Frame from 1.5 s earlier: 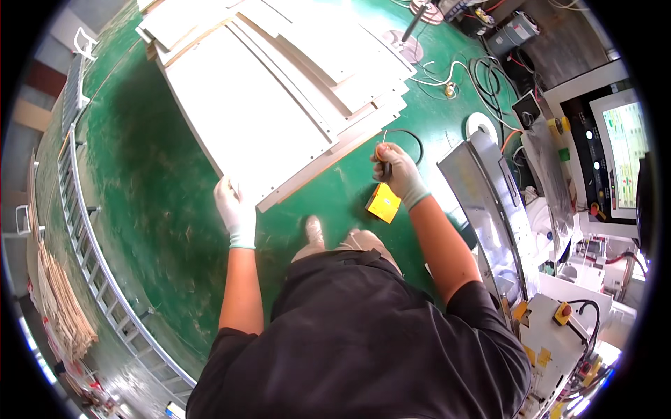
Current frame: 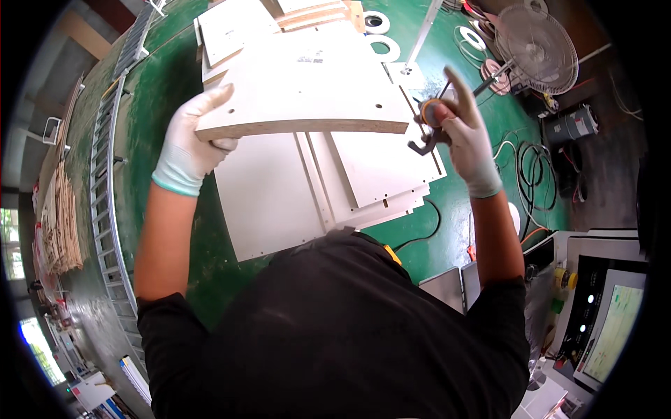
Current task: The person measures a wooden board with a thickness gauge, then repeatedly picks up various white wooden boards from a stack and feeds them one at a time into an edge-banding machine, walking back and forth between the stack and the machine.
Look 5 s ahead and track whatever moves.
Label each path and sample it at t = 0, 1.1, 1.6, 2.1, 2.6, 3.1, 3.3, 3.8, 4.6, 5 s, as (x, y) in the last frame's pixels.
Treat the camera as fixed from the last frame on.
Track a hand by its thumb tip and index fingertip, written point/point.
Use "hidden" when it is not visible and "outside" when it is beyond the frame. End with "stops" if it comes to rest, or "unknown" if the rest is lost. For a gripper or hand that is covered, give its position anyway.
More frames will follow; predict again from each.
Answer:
dial thickness gauge: (430, 119) (428, 2) (440, 5) (444, 33) (506, 404) hidden hidden hidden hidden hidden
small white board with two corner holes: (304, 84) (265, 49) (266, 48) (284, 51) (337, 145) (439, 307) (457, 350) (458, 384) outside outside
left hand: (223, 83)/(236, 87) (113, 86)/(128, 78) (110, 93)/(139, 67) (147, 71)/(173, 69) (269, 148)/(277, 133) (348, 292)/(371, 274) (369, 333)/(394, 316) (389, 350)/(409, 340) (422, 365)/(423, 359) (402, 371)/(411, 365)

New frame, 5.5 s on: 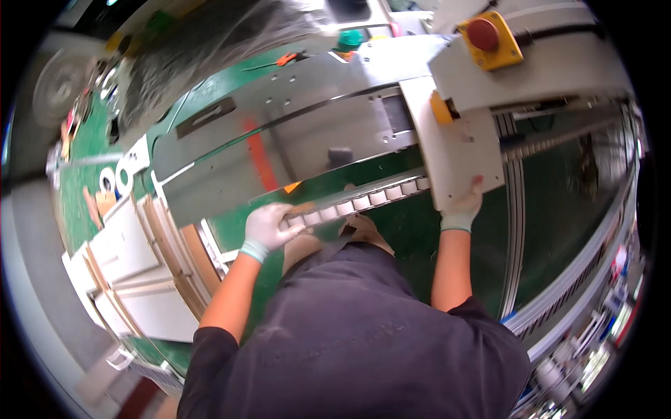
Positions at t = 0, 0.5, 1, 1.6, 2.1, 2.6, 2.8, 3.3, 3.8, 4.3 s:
small white board with two corner holes: (456, 150) (480, 192) (395, 341) hidden hidden hidden hidden hidden hidden hidden
L-shaped white board: (124, 239) (124, 239) (124, 239) (136, 247) (141, 242) (160, 299) (193, 317) (378, 325) (469, 342) (440, 314)
left hand: (304, 228)/(291, 210) (200, 287)/(188, 287) (208, 326)/(212, 327) (205, 332)/(210, 329) (202, 338)/(196, 344) (139, 315)/(137, 297) (145, 268)/(147, 254) (245, 187)/(255, 175) (323, 116)/(362, 133) (358, 133)/(396, 141)
right hand: (480, 176)/(469, 162) (463, 153)/(452, 141) (197, 265)/(203, 262) (164, 236)/(171, 228) (165, 233)/(170, 229) (260, 261)/(261, 240) (346, 303)/(352, 271) (442, 313)/(436, 295) (482, 340)/(486, 317) (461, 318)/(451, 307)

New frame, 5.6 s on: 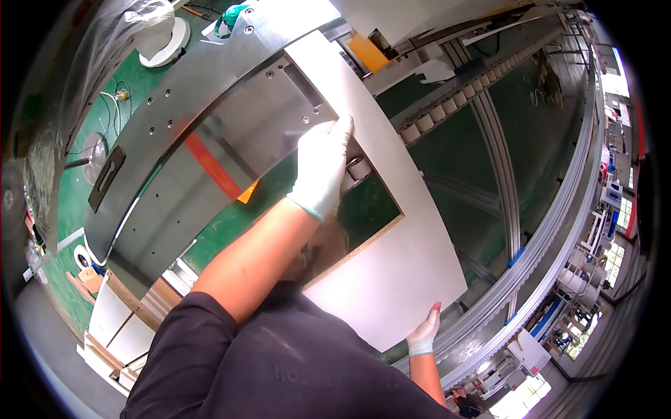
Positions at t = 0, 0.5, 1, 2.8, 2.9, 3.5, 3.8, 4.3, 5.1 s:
L-shaped white board: (396, 262) (424, 242) (470, 210) (575, 133) (575, 133) hidden hidden hidden hidden
left hand: (350, 115)/(359, 126) (378, 97)/(384, 110) (422, 72)/(422, 84) (463, 113)/(452, 87) (446, 126)/(437, 98) (217, 374)/(228, 382) (226, 364)/(231, 357) (208, 389)/(208, 384) (161, 388)/(165, 391)
right hand: (440, 304)/(430, 293) (456, 291)/(444, 280) (485, 261)/(471, 252) (467, 189)/(451, 187) (456, 187)/(440, 185) (416, 186)/(413, 187) (286, 241)/(286, 237) (172, 376)/(167, 373) (130, 371)/(119, 359)

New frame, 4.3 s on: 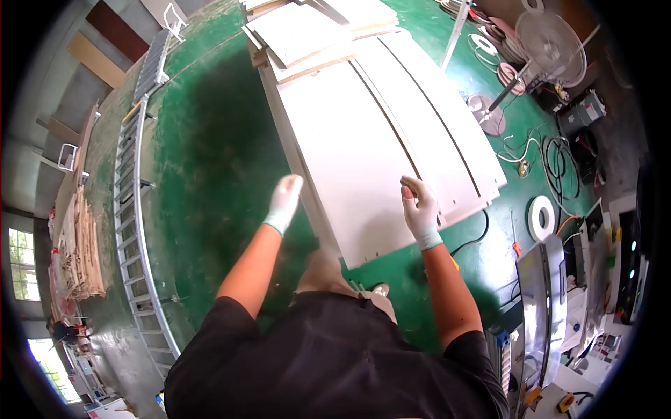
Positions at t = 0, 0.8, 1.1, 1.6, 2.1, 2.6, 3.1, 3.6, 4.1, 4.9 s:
white rectangular board with drilled holes: (299, 29) (319, 52) (323, 77) (365, 133) (417, 225) (513, 382) (539, 409) (526, 412) outside outside
small square white board: hidden hidden hidden hidden (389, 162) (389, 162) (389, 162) (389, 162) (375, 170) (497, 290)
left hand: (300, 178)/(298, 177) (297, 75)/(283, 73) (308, 113)/(296, 102) (326, 186)/(312, 167) (380, 274)/(380, 278) (398, 215)/(398, 212) (343, 210)/(340, 205) (302, 193)/(285, 194) (328, 188)/(322, 193) (427, 261)/(430, 251)
right hand: (405, 188)/(407, 178) (353, 55)/(371, 50) (377, 100)/(397, 90) (409, 183)/(431, 172) (421, 276)/(414, 270) (447, 390)/(450, 379) (475, 401)/(479, 389) outside/(481, 418) (478, 376)/(476, 374) (477, 321)/(475, 305)

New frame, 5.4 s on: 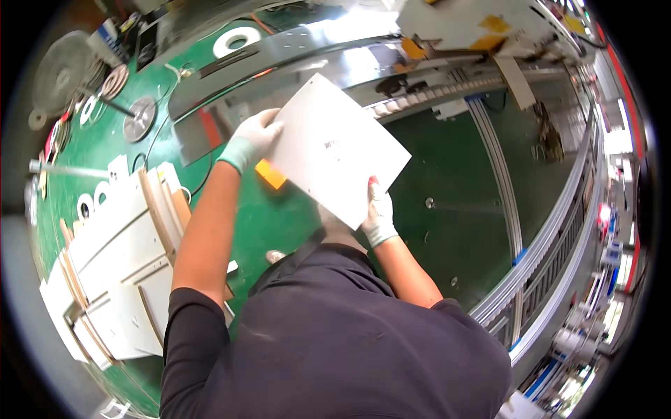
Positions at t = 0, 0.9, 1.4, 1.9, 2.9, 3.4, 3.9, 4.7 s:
small square white board: (335, 150) (407, 77) (453, 82) (495, 74) (495, 74) (495, 74) hidden hidden
small square white board: (134, 317) (134, 317) (134, 317) (149, 309) (334, 122) (373, 86) (430, 83) (529, 74)
left hand: (280, 125)/(274, 112) (263, 128)/(249, 106) (193, 178)/(181, 175) (169, 343)/(174, 343) (224, 194)/(226, 182) (258, 149)/(240, 119) (264, 154)/(244, 118) (211, 354)/(209, 350)
right hand: (373, 178)/(363, 172) (434, 109)/(420, 102) (454, 92)/(441, 88) (274, 197)/(274, 203) (367, 147)/(362, 141) (389, 116)/(389, 114) (454, 94)/(440, 88) (205, 291)/(212, 287)

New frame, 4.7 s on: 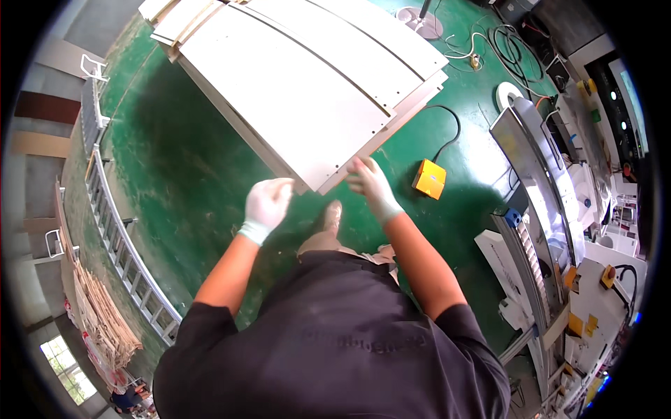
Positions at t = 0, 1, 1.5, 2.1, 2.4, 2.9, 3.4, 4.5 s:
long white grooved board: (283, 94) (416, 267) (480, 308) (509, 291) (519, 297) (529, 330) (522, 350) hidden
large white board: hidden (269, 66) (269, 66) (269, 66) (269, 66) (269, 66) (269, 66) (290, 103)
left hand: (290, 186)/(292, 181) (361, 242)/(377, 241) (474, 253)/(474, 258) (528, 214)/(512, 210) (536, 231)/(519, 230) (549, 273)/(537, 280) (509, 249)/(522, 234) (299, 194)/(303, 195)
right hand: (363, 161)/(361, 166) (449, 349)/(444, 343) (384, 381)/(387, 369) (399, 379)/(392, 368) (403, 389)/(396, 378) (426, 401)/(421, 391) (475, 379)/(476, 381) (385, 148)/(390, 138)

